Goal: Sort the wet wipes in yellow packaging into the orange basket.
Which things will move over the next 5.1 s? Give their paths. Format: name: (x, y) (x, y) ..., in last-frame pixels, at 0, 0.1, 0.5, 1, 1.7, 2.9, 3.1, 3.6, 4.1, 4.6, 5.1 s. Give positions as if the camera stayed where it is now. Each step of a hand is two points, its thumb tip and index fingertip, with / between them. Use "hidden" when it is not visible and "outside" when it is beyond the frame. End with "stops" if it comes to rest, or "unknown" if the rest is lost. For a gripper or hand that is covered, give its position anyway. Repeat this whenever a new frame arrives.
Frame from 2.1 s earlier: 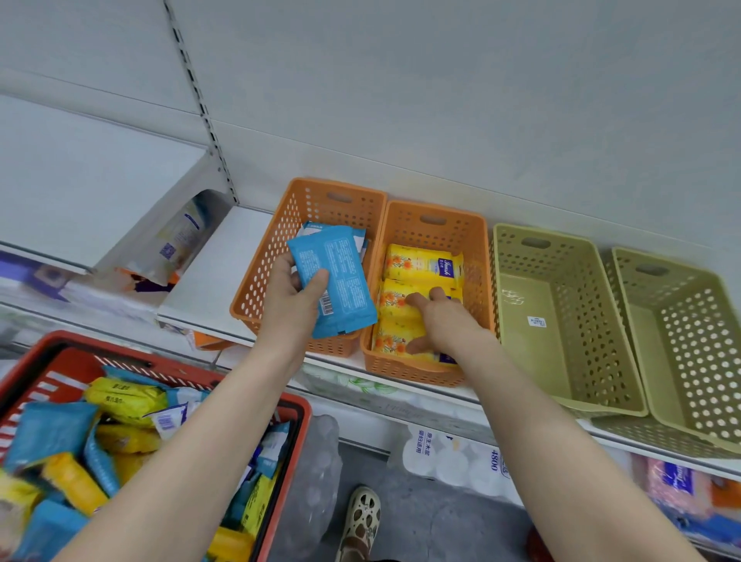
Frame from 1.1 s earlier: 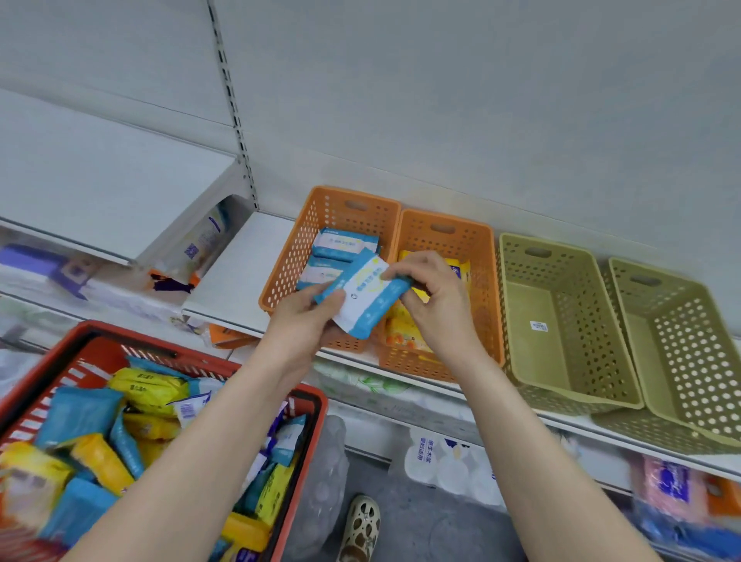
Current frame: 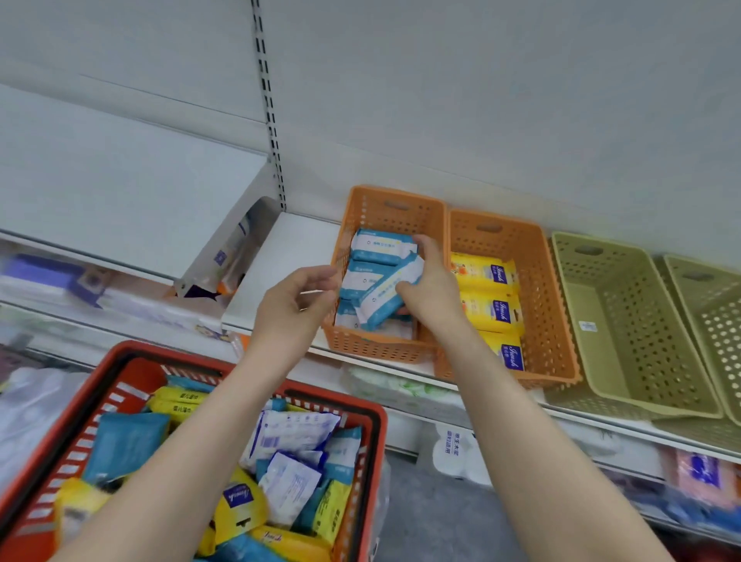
blue wet wipes pack: (388, 291) (378, 305) (392, 317) (390, 325) (378, 318) stops
yellow wet wipes pack: hidden hidden hidden hidden hidden (228, 467) (239, 476) (253, 458) (162, 477) (244, 436) (325, 372)
yellow wet wipes pack: hidden hidden hidden hidden hidden (98, 500) (156, 501) (149, 444) (151, 432) (223, 374) (285, 331)
blue wet wipes pack: hidden hidden hidden hidden hidden hidden hidden hidden (219, 447) (355, 412) (440, 291)
blue wet wipes pack: hidden hidden hidden hidden hidden outside outside (105, 529) (185, 482) (273, 431) (370, 375)
left hand: (329, 290)/(335, 269) (334, 286)/(343, 266) (382, 310)/(384, 290) (370, 321)/(398, 300) (284, 333)/(301, 305) (128, 449)/(117, 411) (149, 529)/(151, 448) (146, 474)/(137, 446) (171, 472)/(194, 427) (231, 425)/(239, 375) (318, 352)/(296, 334)
right hand: (403, 283)/(408, 245) (394, 296)/(389, 281) (424, 274)/(395, 260) (406, 285)/(381, 259) (392, 328)/(390, 304) (237, 453)/(258, 424) (254, 461)/(262, 439) (266, 444)/(291, 416) (171, 474)/(211, 413) (362, 428)/(360, 411) (473, 304)/(475, 276)

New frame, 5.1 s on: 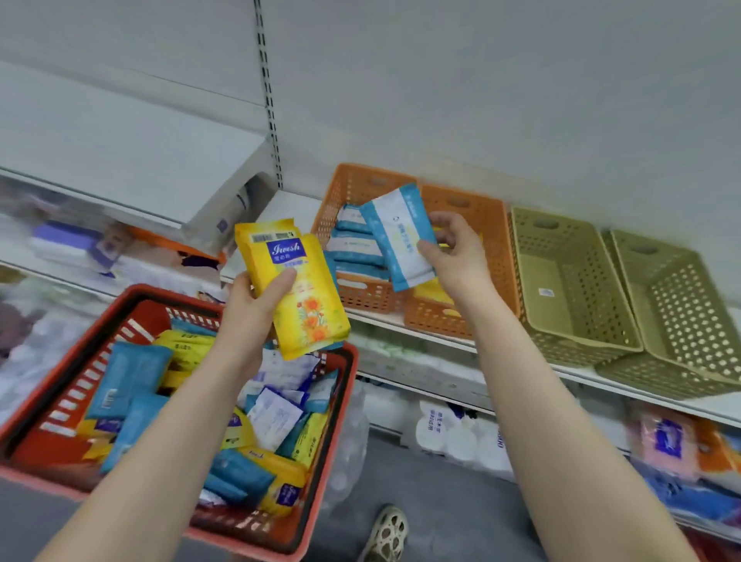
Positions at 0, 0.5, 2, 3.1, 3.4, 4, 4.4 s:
yellow wet wipes pack: (300, 292) (270, 252) (302, 232) (289, 236) (265, 239) stops
yellow wet wipes pack: (269, 255) (242, 206) (273, 176) (267, 183) (239, 188) stops
blue wet wipes pack: (401, 236) (360, 244) hidden hidden (343, 238) hidden hidden
blue wet wipes pack: (330, 278) (289, 229) (326, 206) (337, 209) (374, 216) (345, 241) (346, 242)
left hand: (293, 269)/(279, 264) (256, 223)/(254, 220) (285, 208)/(285, 204) (277, 216)/(275, 208) (256, 218)/(251, 211) (257, 218)/(252, 211) (261, 219)/(256, 213)
right hand: (423, 241)/(425, 218) (382, 230)/(370, 216) (329, 210)/(340, 220) (349, 212)/(353, 192) (382, 207)/(390, 191) (367, 252)/(376, 237) (361, 256)/(355, 231)

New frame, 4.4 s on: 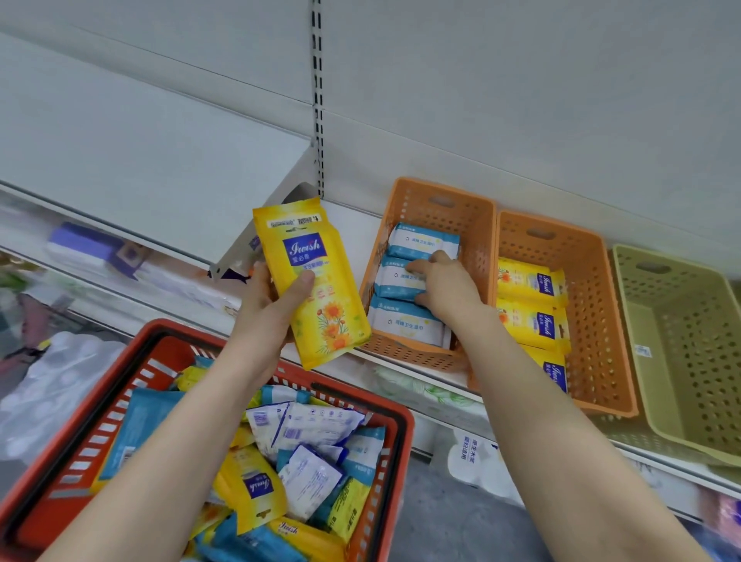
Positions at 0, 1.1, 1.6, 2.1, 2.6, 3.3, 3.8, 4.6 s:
yellow wet wipes pack: (315, 287) (558, 281) (530, 282) (517, 272) (517, 271) (541, 266) (564, 261) (527, 270)
yellow wet wipes pack: (291, 229) (425, 282) (474, 257) (480, 253) (491, 254) (580, 257) (557, 298) (531, 323)
left hand: (311, 275)/(302, 255) (431, 291)/(420, 274) (494, 265)/(480, 242) (498, 257)/(484, 234) (505, 260)/(494, 234) (582, 262)/(548, 240) (553, 299)/(549, 252) (506, 339)/(545, 292)
right hand: (418, 295)/(411, 262) (595, 277)/(611, 280) (582, 286)/(574, 277) (543, 297)/(540, 255) (541, 291)/(536, 258) (620, 272)/(608, 246) (594, 286)/(597, 258) (531, 288)/(519, 247)

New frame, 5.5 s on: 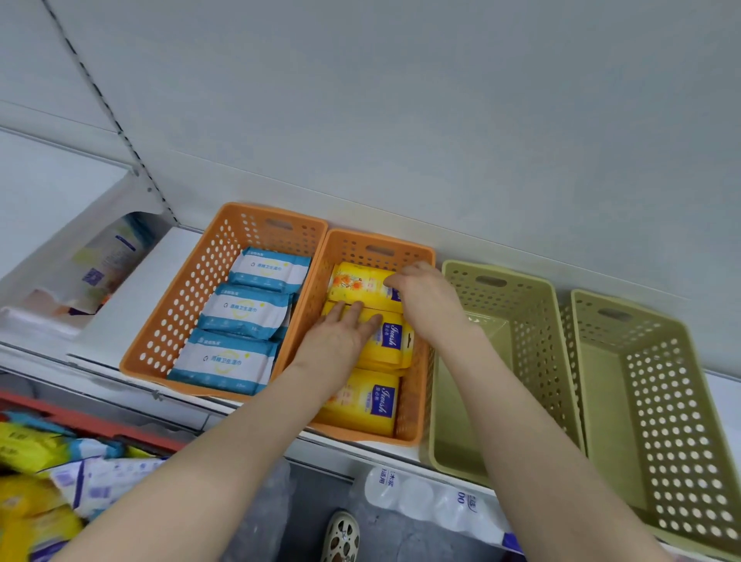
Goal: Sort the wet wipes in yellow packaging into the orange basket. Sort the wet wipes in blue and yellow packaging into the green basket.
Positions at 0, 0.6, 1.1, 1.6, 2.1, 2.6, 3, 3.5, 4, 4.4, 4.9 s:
yellow wet wipes pack: (373, 337) (333, 355) stops
white and purple alcohol wipes pack: hidden hidden hidden hidden (107, 532) (85, 554) (27, 546) outside (8, 538) outside outside
white and purple alcohol wipes pack: hidden hidden (86, 558) (86, 558) outside outside outside outside outside outside outside
bunch of yellow, white and blue wipes packs: hidden hidden hidden hidden hidden (5, 478) outside outside outside outside outside
left hand: (343, 355)/(380, 306) (235, 381)/(249, 347) outside outside/(46, 534) (76, 492)/(97, 447) outside outside outside outside outside outside
right hand: (406, 289)/(387, 276) (340, 357)/(334, 329) outside/(96, 516) (118, 509)/(139, 473) outside/(139, 521) outside outside/(54, 537) outside/(27, 484) (62, 492)/(78, 504) (27, 550)/(32, 561) outside/(85, 518)

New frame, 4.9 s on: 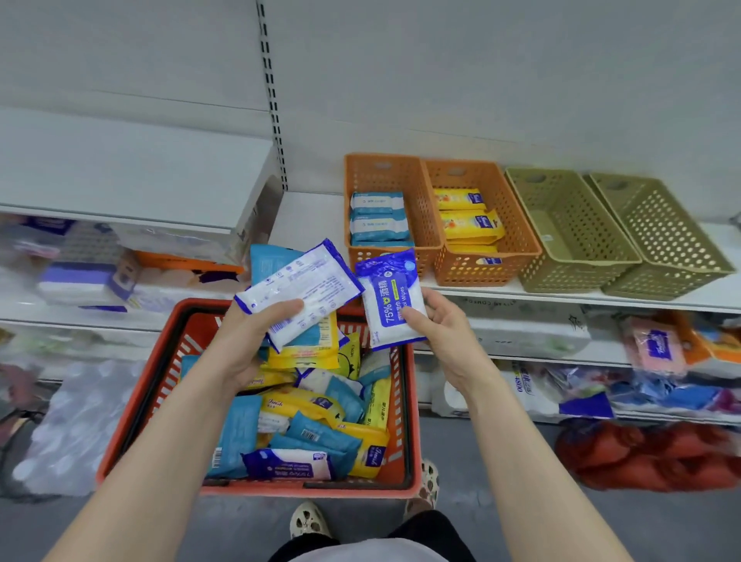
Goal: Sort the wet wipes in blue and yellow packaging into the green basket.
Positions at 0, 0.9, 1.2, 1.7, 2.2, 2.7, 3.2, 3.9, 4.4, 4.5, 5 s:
white and purple alcohol wipes pack: (391, 299) (707, 224) (611, 202) (526, 218) (538, 212) stops
white and purple alcohol wipes pack: (300, 293) (592, 214) (559, 181) (525, 155) (535, 159) (569, 153) (571, 162) (545, 232) (553, 235) stops
blue wet wipes pack: (281, 278) (563, 205) (536, 175) (500, 153) (510, 150) (527, 176) (520, 177) (509, 172) (516, 174) (524, 175) (562, 176)
bunch of yellow, white and blue wipes packs: (303, 345) (587, 258) (557, 224) (524, 197) (531, 200) (547, 200) (539, 206) (530, 195) (538, 198) (546, 200) (533, 189)
left hand: (309, 309)/(302, 286) (582, 227)/(572, 212) (559, 192)/(536, 181) (530, 164)/(505, 160) (542, 166)/(508, 161) (546, 157)/(525, 172) (537, 164)/(514, 174) (520, 163)/(496, 167) (531, 167)/(502, 168) (536, 169)/(505, 165) (528, 167)/(512, 169)
right hand: (401, 312)/(401, 291) (693, 219)/(709, 209) (613, 201)/(605, 181) (530, 234)/(527, 217) (564, 147)/(549, 161) (574, 156)/(572, 149) (595, 178)/(577, 152) (556, 222)/(540, 219) (549, 199)/(541, 196) (569, 149)/(561, 162) (571, 167)/(572, 168)

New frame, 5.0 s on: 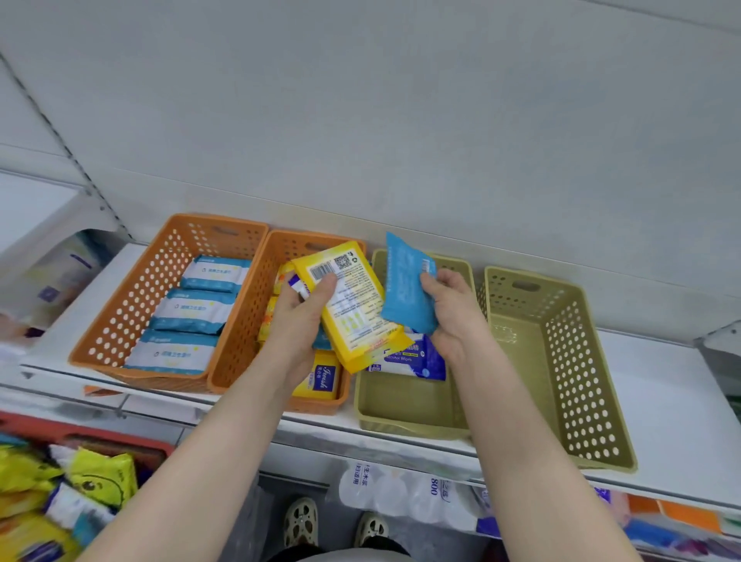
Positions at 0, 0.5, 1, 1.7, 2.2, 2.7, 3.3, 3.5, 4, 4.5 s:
blue wet wipes pack: (410, 284) (395, 313) (426, 298) (341, 286) (76, 287) outside (98, 285) (102, 295) stops
bunch of yellow, white and blue wipes packs: (350, 305) (341, 309) (316, 298) (248, 326) (75, 335) outside (35, 306) (50, 298) (43, 303) (71, 290)
left hand: (335, 278)/(331, 271) (331, 281)/(324, 270) (303, 273)/(296, 263) (224, 306)/(218, 297) (19, 313)/(24, 317) outside outside/(16, 281) outside/(43, 273) outside/(30, 277) (19, 276)/(52, 267)
right hand: (418, 275)/(422, 275) (370, 343)/(375, 300) (432, 290)/(430, 286) (362, 275)/(360, 257) (254, 258)/(259, 241) (174, 315)/(172, 302) (202, 271)/(201, 254) (206, 268)/(215, 244) (199, 274)/(217, 249) (109, 225)/(121, 252)

